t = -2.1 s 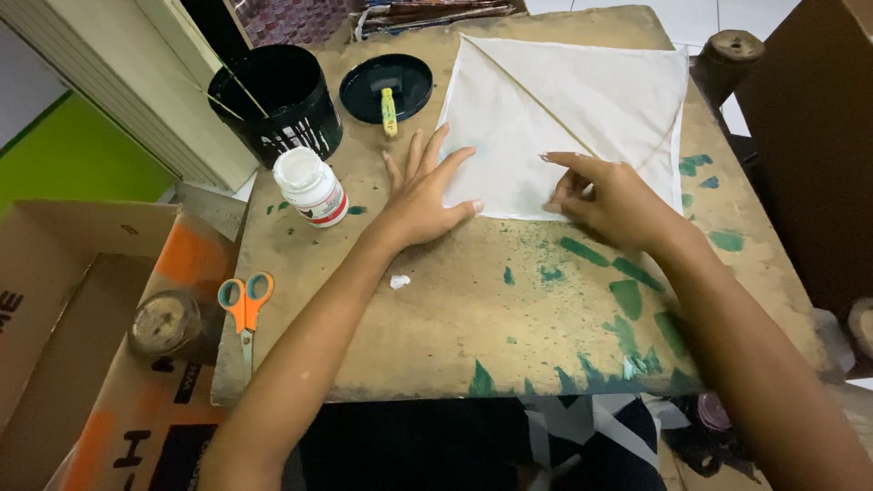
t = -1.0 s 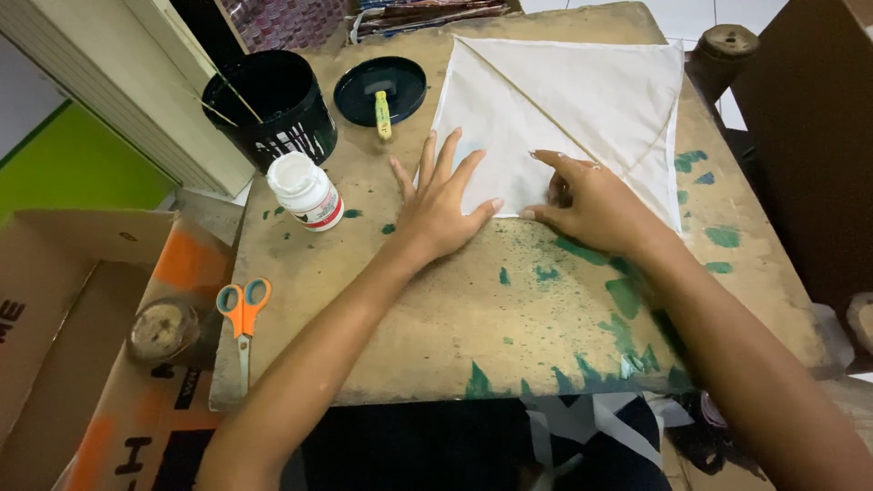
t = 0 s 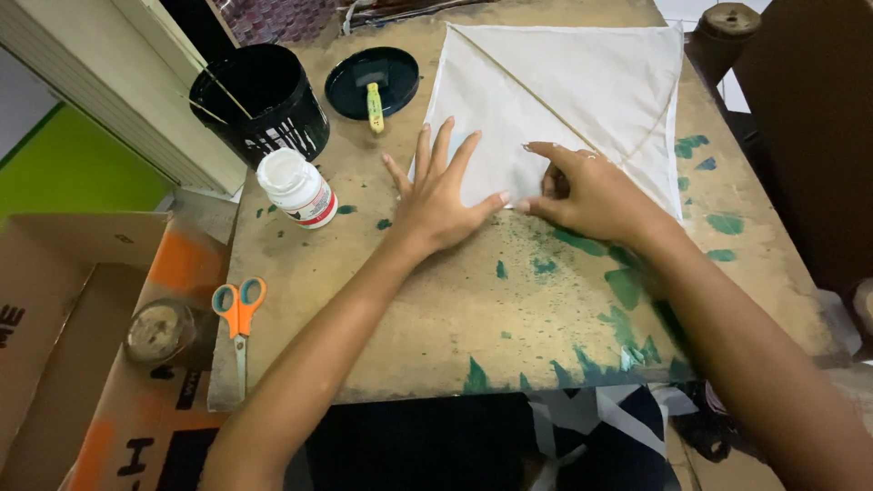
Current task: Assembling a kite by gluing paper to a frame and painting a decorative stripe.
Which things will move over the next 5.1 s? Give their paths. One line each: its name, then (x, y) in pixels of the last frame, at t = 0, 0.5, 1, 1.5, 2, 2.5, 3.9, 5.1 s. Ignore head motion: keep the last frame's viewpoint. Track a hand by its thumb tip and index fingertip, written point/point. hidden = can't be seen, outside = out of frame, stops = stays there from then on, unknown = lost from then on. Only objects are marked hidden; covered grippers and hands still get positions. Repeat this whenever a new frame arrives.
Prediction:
white paper kite with bamboo frame: (552, 115) (549, 115) (552, 115) (549, 90) outside (542, 159) (563, 161) (548, 155)
foam brush with yellow handle: (374, 101) (374, 101) (374, 101) (374, 101) (374, 101) (374, 101) (374, 101) (270, 32)
left hand: (503, 195)/(478, 135) (500, 195)/(475, 137) (496, 209)/(487, 148) (447, 139)/(467, 114) outside (408, 105)/(397, 62) (306, 70)/(289, 36) (210, 76)/(203, 48)
right hand: (527, 210)/(533, 151) (552, 186)/(539, 135) (647, 130)/(668, 79) (645, 105)/(697, 36) (543, 146)/outside (512, 191)/(523, 111) (383, 145)/(352, 66) (293, 43)/outside

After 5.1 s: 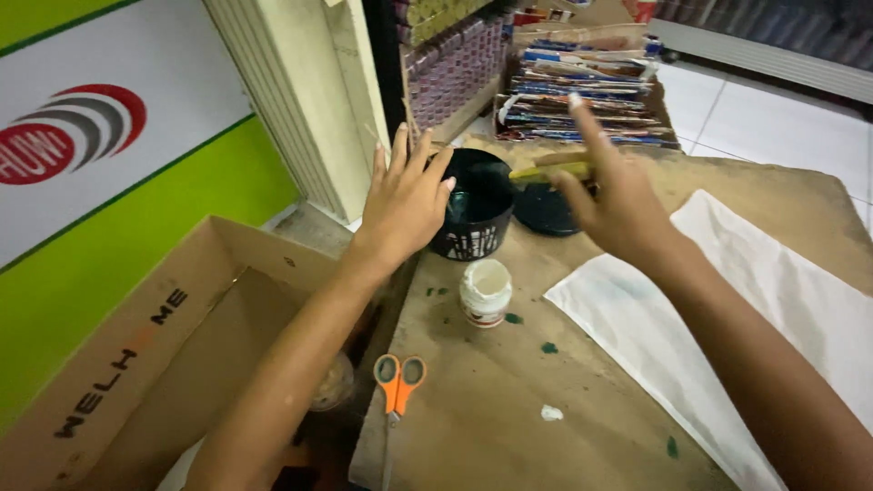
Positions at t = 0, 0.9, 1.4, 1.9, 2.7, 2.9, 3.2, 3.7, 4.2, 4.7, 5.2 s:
white paper kite with bamboo frame: (730, 327) (730, 327) (730, 327) (730, 327) (730, 327) (730, 327) (730, 327) (730, 327) (721, 345) (742, 367) (736, 379)
foam brush with yellow handle: (539, 172) (535, 143) (604, 176) (574, 190) (588, 178) (618, 161) (601, 179) (729, 150) outside (848, 268) (834, 284)
left hand: (452, 178)/(449, 149) (448, 176)/(445, 143) (519, 174)/(517, 140) (527, 172)/(521, 159) (528, 175)/(514, 163) (535, 173)/(525, 155) (544, 164)/(535, 148) (603, 192)/(592, 178) (620, 245)/(615, 222) (626, 260)/(620, 235) (629, 279)/(600, 252)
right hand: (551, 183)/(567, 97) (583, 117)/(599, 74) (643, 158)/(676, 107) (582, 168)/(588, 128) (602, 150)/(651, 82) (647, 135)/(704, 78) (609, 173)/(663, 105) (796, 164)/(827, 162) outside outside outside

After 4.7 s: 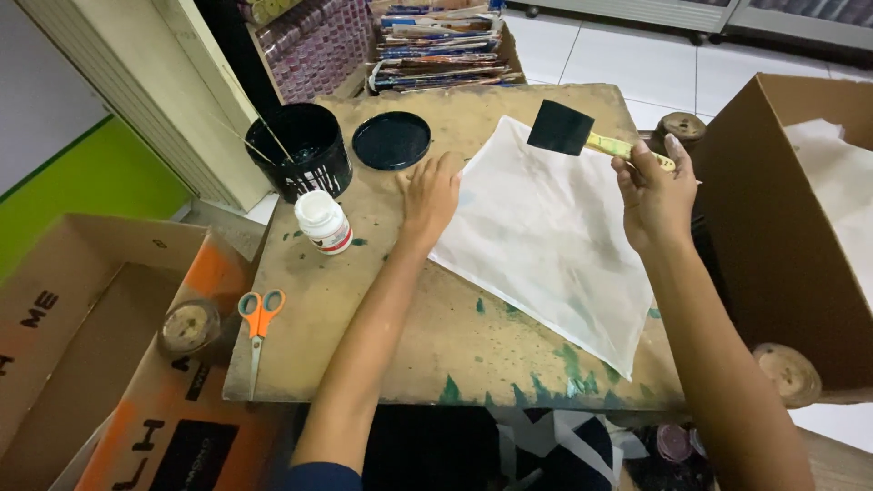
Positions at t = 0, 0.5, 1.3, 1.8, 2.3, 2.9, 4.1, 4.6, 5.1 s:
white paper kite with bamboo frame: (552, 239) (554, 251) (564, 284) (540, 297) (520, 283) stops
foam brush with yellow handle: (597, 140) (591, 155) (593, 176) (580, 173) (556, 174) (520, 170) (491, 174) (487, 175) (489, 187)
left hand: (458, 175)/(451, 156) (465, 191)/(444, 175) (472, 206)/(455, 191) (451, 199)/(437, 196) (454, 216)/(441, 190) (465, 236)/(455, 202) (480, 252)/(459, 214) (480, 257)/(465, 212) (481, 260)/(466, 213)
right hand: (642, 147)/(676, 138) (638, 158)/(678, 147) (637, 180)/(679, 169) (621, 178)/(667, 160) (566, 179)/(622, 130) (528, 184)/(541, 131) (511, 181)/(494, 121) (507, 182)/(484, 125) (505, 198)/(490, 140)

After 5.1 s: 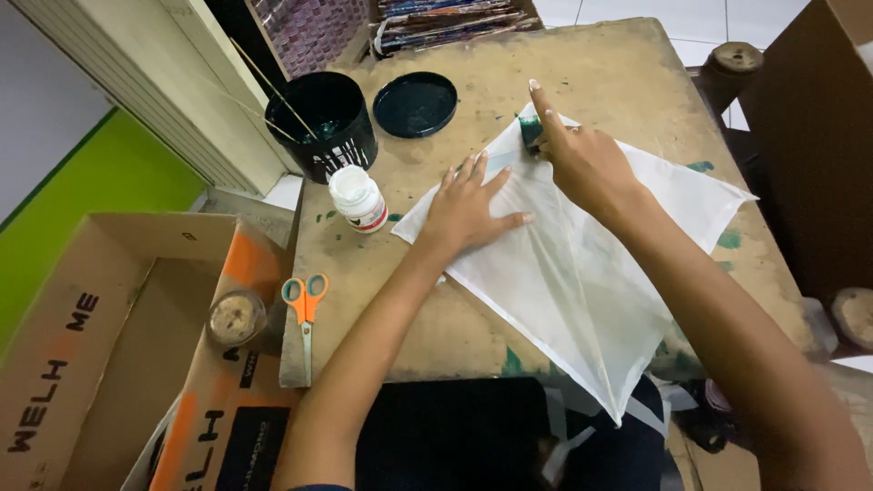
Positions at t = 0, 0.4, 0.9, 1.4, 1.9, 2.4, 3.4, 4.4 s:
white paper kite with bamboo frame: (567, 245) (565, 236) (563, 234) (556, 231) (552, 226) (552, 233) (551, 224) (549, 218)
foam brush with yellow handle: (536, 138) (543, 160) (555, 198) (557, 243) (569, 286) (571, 302) (581, 349) (610, 486)
left hand: (529, 218)/(506, 170) (528, 216)/(505, 169) (511, 201)/(506, 172) (507, 201)/(502, 174) (507, 201)/(500, 174) (504, 239)/(501, 200) (518, 283)/(516, 245) (516, 279)/(514, 242)
right hand: (553, 148)/(537, 84) (565, 171)/(549, 110) (573, 202)/(559, 147) (576, 247)/(560, 191) (576, 298)/(560, 243) (584, 308)/(560, 257) (584, 355)/(573, 299) outside/(596, 443)

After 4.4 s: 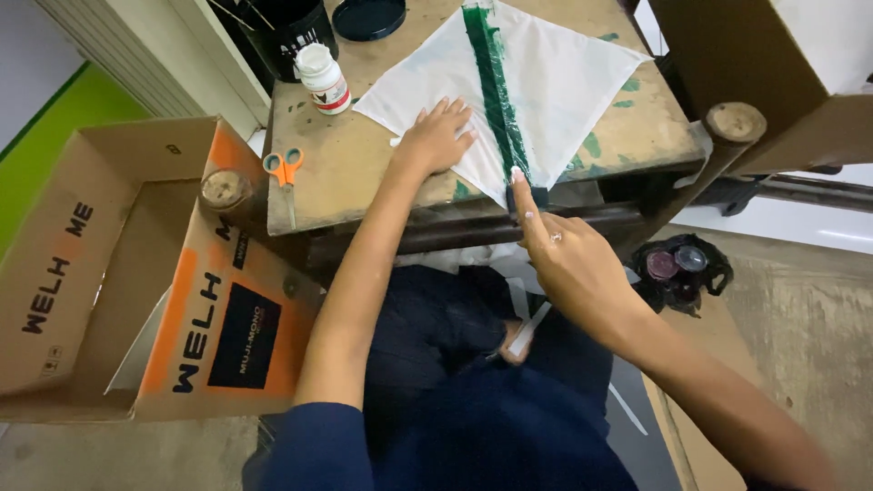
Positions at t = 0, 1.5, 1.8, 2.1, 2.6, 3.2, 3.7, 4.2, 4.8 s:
white paper kite with bamboo frame: (502, 95) (515, 103) (515, 103) (515, 103) (508, 113) (495, 63) outside outside outside
foam brush with yellow handle: (525, 202) outside outside outside stops
left hand: (471, 133)/(470, 109) outside outside outside (430, 77)/(409, 62) (396, 11)/(394, 12) outside outside (19, 220)/outside
right hand: (536, 235)/(514, 173) outside outside (436, 10)/outside (561, 40)/outside (556, 7)/outside outside outside (99, 88)/(158, 37)

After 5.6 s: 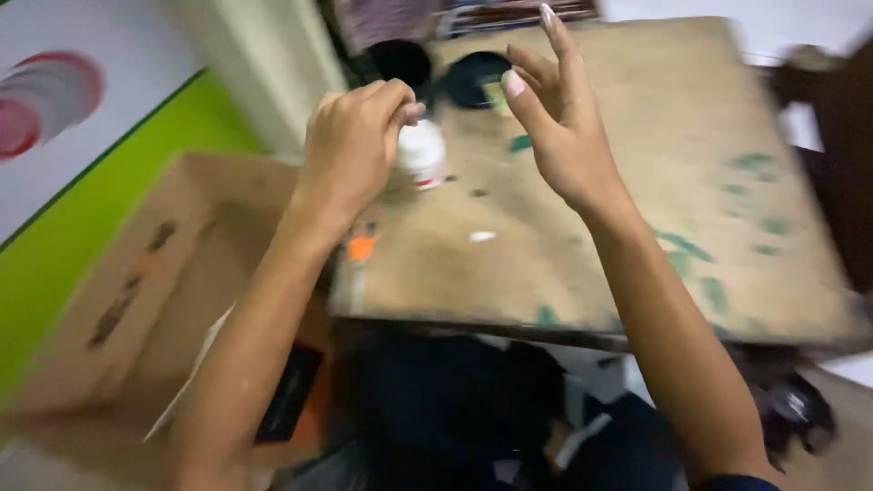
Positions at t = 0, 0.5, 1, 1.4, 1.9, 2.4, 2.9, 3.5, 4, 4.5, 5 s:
loose white paper sheet: outside outside outside outside outside outside outside outside outside (745, 122) (692, 165)
left hand: (413, 107)/(405, 116) outside/(851, 130) outside outside outside outside outside outside outside (559, 172)/(550, 182) (541, 204)/(519, 212)
right hand: (513, 90)/(545, 16) outside outside outside outside outside outside outside outside (737, 94)/outside (693, 168)/(745, 77)

